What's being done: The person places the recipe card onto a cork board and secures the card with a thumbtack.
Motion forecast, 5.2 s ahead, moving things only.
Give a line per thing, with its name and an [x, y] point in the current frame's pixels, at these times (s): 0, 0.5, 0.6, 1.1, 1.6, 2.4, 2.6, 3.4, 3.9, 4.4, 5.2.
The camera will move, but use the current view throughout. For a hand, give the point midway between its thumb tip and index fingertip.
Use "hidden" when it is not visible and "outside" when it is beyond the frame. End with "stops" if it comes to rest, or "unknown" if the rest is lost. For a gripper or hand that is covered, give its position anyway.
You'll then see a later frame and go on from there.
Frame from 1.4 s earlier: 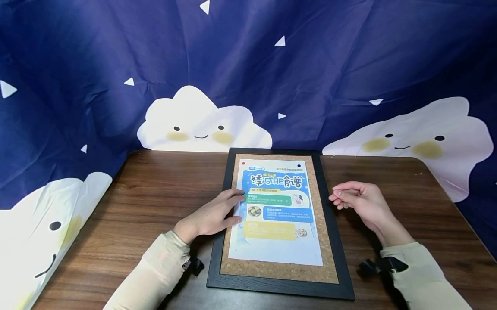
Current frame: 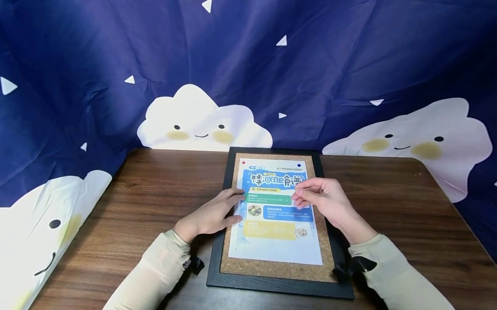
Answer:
purple thumbtack: [296, 190] [274, 201] [271, 203] [261, 214] [253, 223] [240, 240] [236, 244] [235, 248] [235, 248] hidden hidden
right hand: [301, 191] [281, 201] [278, 203] [267, 214] [258, 224] [244, 240] [242, 245] stops

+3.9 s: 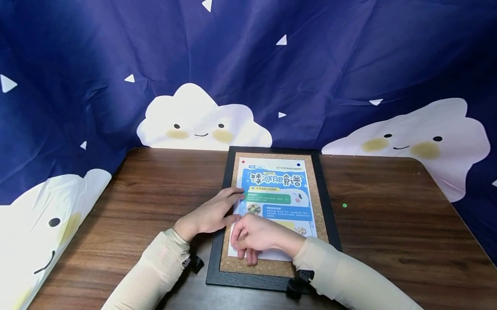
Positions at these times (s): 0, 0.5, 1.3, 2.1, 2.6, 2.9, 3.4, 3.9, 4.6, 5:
right hand: [239, 247] [240, 245] [240, 245] [254, 239] [269, 241] [278, 237] [294, 227] [310, 219] [328, 209] [339, 202]

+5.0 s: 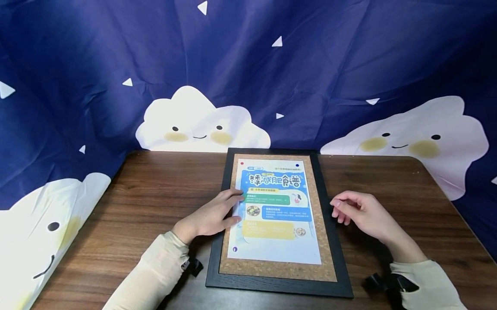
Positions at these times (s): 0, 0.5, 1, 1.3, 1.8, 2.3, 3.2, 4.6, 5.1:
right hand: [338, 202] [347, 198] [350, 202] [348, 205] [351, 197] [353, 196] [344, 197] [330, 207] [327, 211]

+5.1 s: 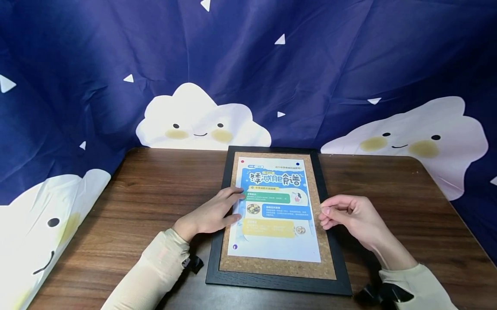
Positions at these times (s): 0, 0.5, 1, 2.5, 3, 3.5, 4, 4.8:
right hand: [327, 209] [323, 216] [319, 220] [318, 246] [316, 251] [315, 254] stops

